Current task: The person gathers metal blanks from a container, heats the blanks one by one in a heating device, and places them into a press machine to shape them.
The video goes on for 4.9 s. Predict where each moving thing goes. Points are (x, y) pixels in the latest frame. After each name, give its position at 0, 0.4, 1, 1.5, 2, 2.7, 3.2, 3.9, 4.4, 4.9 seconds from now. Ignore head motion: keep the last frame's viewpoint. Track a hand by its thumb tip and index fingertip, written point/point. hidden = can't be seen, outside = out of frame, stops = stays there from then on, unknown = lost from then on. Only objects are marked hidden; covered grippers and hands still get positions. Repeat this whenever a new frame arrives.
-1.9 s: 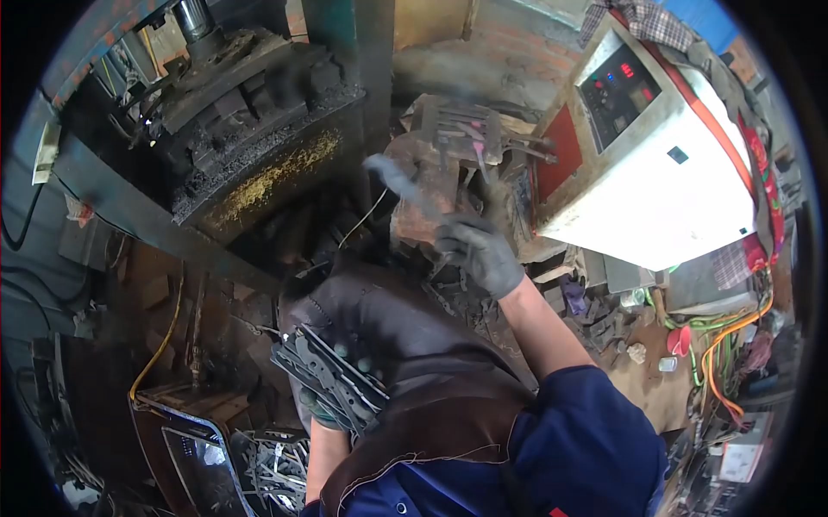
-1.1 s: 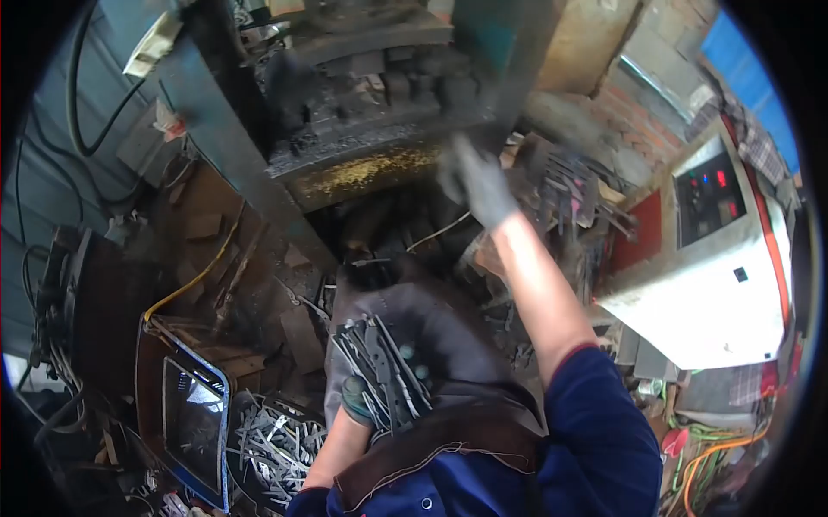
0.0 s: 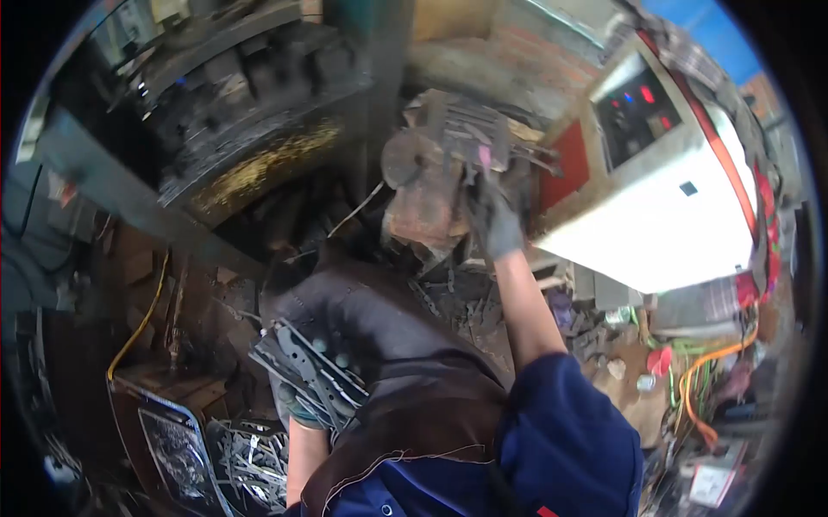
bundle of metal blanks: (308, 374) (296, 373) (295, 375) (299, 381) (308, 380) (300, 375) (285, 388) (296, 376) stops
metal plier blank: (486, 168) (250, 105) (214, 95) hidden hidden hidden (94, 360) hidden hidden hidden
metal plier blank: hidden hidden hidden hidden hidden hidden hidden (395, 154) (227, 91) hidden
metal plier blank: hidden hidden hidden (319, 358) (486, 186) hidden hidden hidden hidden hidden
left hand: (279, 383)/(319, 342) (268, 393)/(316, 344) (266, 380)/(314, 343) (269, 358)/(308, 330) (285, 360)/(305, 343) (276, 374)/(301, 334) (270, 389)/(302, 347) (268, 385)/(298, 331) (265, 394)/(294, 334) (267, 385)/(297, 331)
right hand: (492, 190)/(480, 186) (287, 117)/(286, 141) (236, 90)/(234, 115) (281, 318)/(284, 313) (506, 212)/(496, 208) (323, 101)/(317, 136) (169, 341)/(152, 317) (410, 184)/(396, 194) (232, 90)/(230, 107) (306, 314)/(323, 319)

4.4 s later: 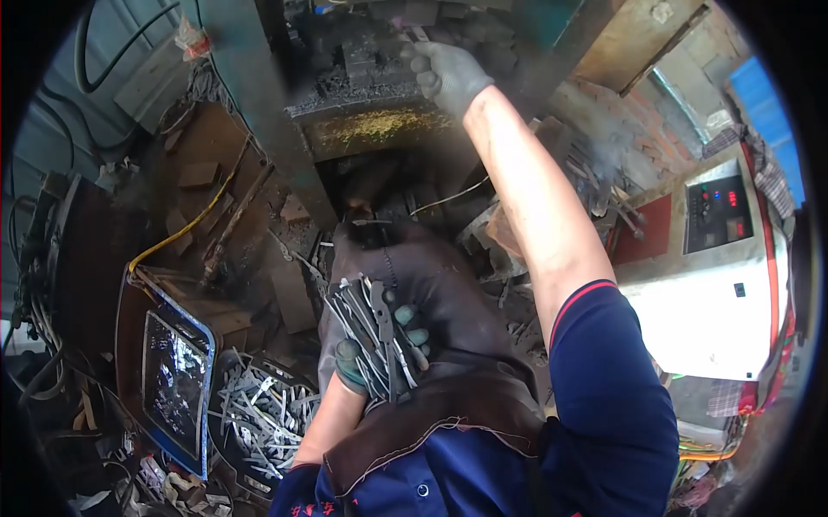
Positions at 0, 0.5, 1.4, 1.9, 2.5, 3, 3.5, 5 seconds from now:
bundle of metal blanks: (375, 336) (374, 339) (380, 335) (371, 323) (361, 314) (358, 318) (376, 319) (375, 326)
left hand: (344, 344)/(391, 293) (346, 335)/(391, 291) (352, 336)/(380, 292) (344, 330)/(371, 282) (336, 308)/(374, 272) (338, 303)/(370, 286) (349, 324)/(375, 281) (347, 312)/(393, 291)
right hand: (419, 39)/(410, 53) (419, 279)/(426, 289) (529, 259)/(519, 265) (558, 214)/(553, 216) (436, 50)/(426, 59) (353, 236)/(341, 220) (574, 216)/(570, 212) (372, 268)/(379, 258)

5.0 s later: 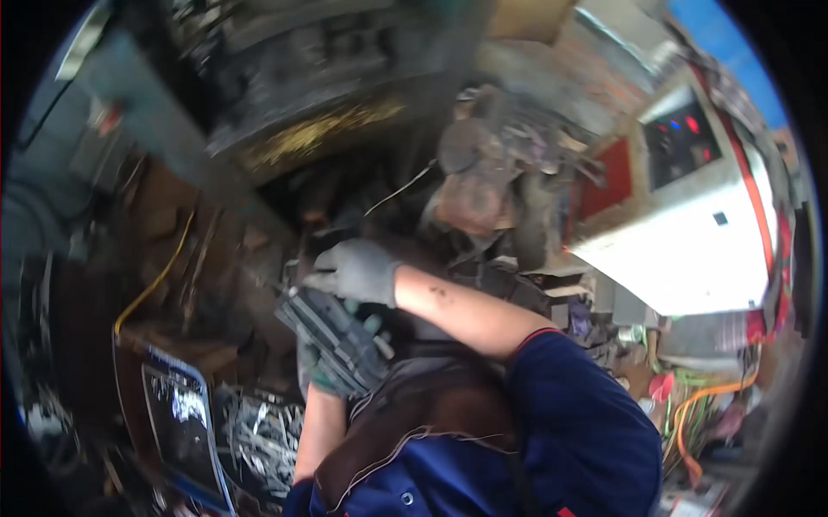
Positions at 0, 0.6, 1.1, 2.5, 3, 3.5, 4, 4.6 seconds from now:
metal plier blank: hidden (543, 151) (543, 151) (540, 167) (314, 49) (311, 41) hidden hidden
metal plier blank: (326, 300) (523, 191) (526, 165) hidden hidden hidden hidden (524, 163)
metal plier blank: hidden hidden hidden hidden hidden hidden (340, 316) (537, 189)
left hand: (303, 332)/(345, 301) (322, 343)/(343, 296) (321, 341)/(343, 294) (311, 329)/(338, 294) (303, 341)/(334, 292) (303, 343)/(332, 290) (303, 337)/(342, 295) (319, 344)/(344, 295)
right hand: (315, 284)/(324, 271) (531, 214)/(523, 204) (515, 166)/(505, 173) (537, 191)/(536, 187) (333, 66)/(328, 73) (314, 49)/(307, 61) (316, 287)/(328, 280) (543, 213)/(533, 205)

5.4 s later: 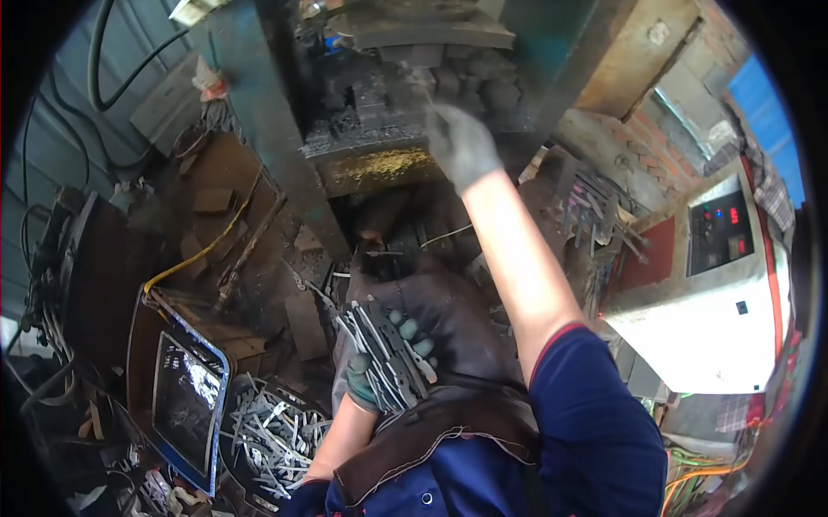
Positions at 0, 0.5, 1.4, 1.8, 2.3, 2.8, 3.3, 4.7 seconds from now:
metal plier blank: hidden hidden (420, 365) (414, 364) (416, 366) (402, 325) (564, 264) hidden
left hand: (365, 348)/(399, 314) (366, 355)/(399, 317) (364, 358)/(397, 316) (357, 359)/(396, 314) (358, 358)/(401, 317) (354, 364)/(386, 313) (356, 359)/(379, 312) (346, 343)/(373, 314)
right hand: (445, 107)/(434, 118) (510, 215)/(497, 209) (424, 92)/(420, 96) (442, 99)/(426, 113) (396, 304)/(410, 300) (447, 353)/(447, 359) (569, 282)/(568, 271) (334, 309)/(316, 278)

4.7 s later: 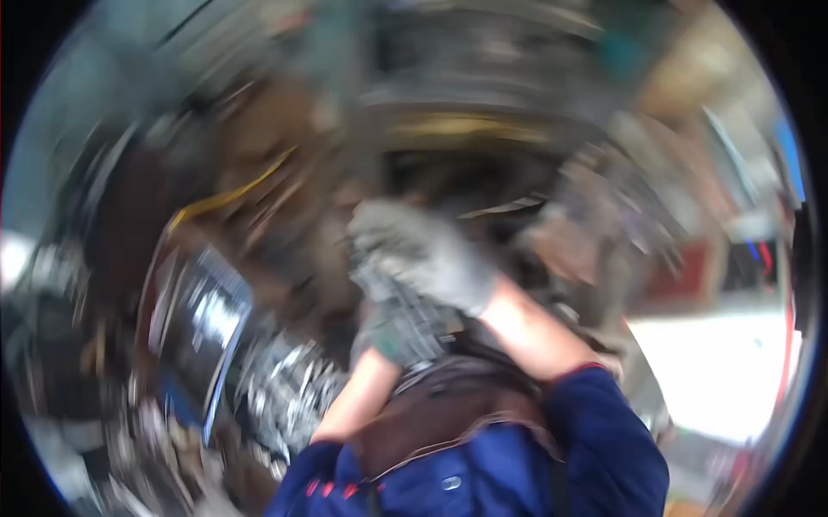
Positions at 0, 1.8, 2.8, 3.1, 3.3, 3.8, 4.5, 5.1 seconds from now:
bundle of metal blanks: (405, 317) (413, 302) (428, 312) (440, 311) (441, 311) (433, 310) (424, 308) (444, 311)
metal plier blank: hidden hidden (495, 269) (612, 237) (626, 251) (627, 234) (631, 233) (634, 232)
left hand: (385, 293)/(417, 269) (395, 304)/(425, 262) (410, 299)/(458, 286) (418, 304)/(454, 278) (421, 308)/(454, 278) (411, 310)/(445, 276) (408, 293)/(457, 279) (420, 314)/(454, 276)
right hand: (392, 248)/(378, 214) (506, 95)/(504, 86) (530, 217)/(520, 234) (618, 276)/(612, 264) (619, 284)/(619, 273) (621, 247)/(616, 242) (546, 163)/(539, 155) (619, 265)/(613, 261)

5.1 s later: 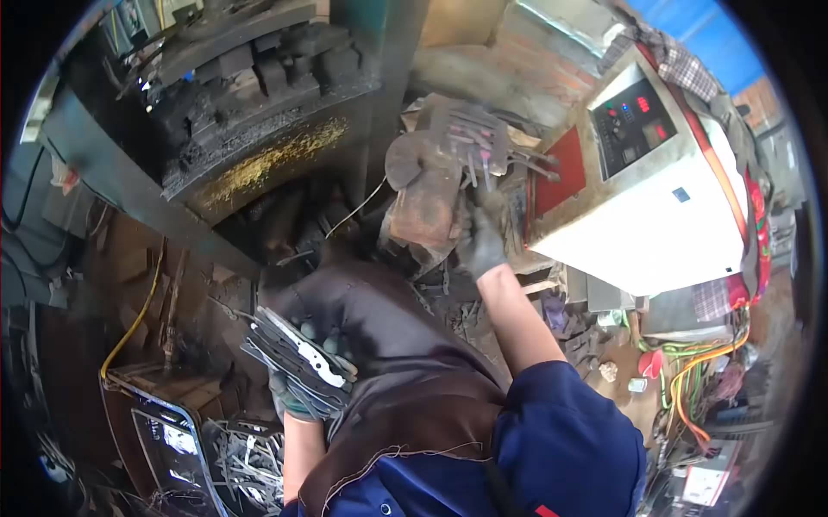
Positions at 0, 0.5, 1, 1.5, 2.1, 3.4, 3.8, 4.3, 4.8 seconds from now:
bundle of metal blanks: (299, 361) (288, 362) (278, 362) (278, 363) (280, 362) (293, 369) stops
metal plier blank: (485, 162) (428, 157) (224, 92) (221, 88) hidden hidden hidden (151, 195) hidden
metal plier blank: (471, 165) (471, 165) (471, 165) (471, 165) (471, 165) (471, 165) (464, 163) (455, 159) (447, 156)
metal plier blank: (310, 353) (298, 354) (292, 357) (291, 358) (293, 357) (483, 185) (477, 178) (470, 170) (463, 161)
left hand: (277, 376)/(292, 322) (266, 371)/(295, 325) (255, 377)/(285, 326) (260, 377)/(283, 325) (258, 379)/(288, 323) (273, 382)/(289, 331) (265, 365)/(284, 326) (260, 359)/(290, 327) (272, 381)/(286, 329)
right hand: (477, 203)/(468, 202) (447, 200)/(435, 193) (236, 105)/(231, 113) (228, 99)/(224, 105) (229, 116)/(228, 126) (481, 194)/(476, 189) (342, 121)/(338, 134) (196, 242)/(198, 240) (452, 155)/(439, 157)

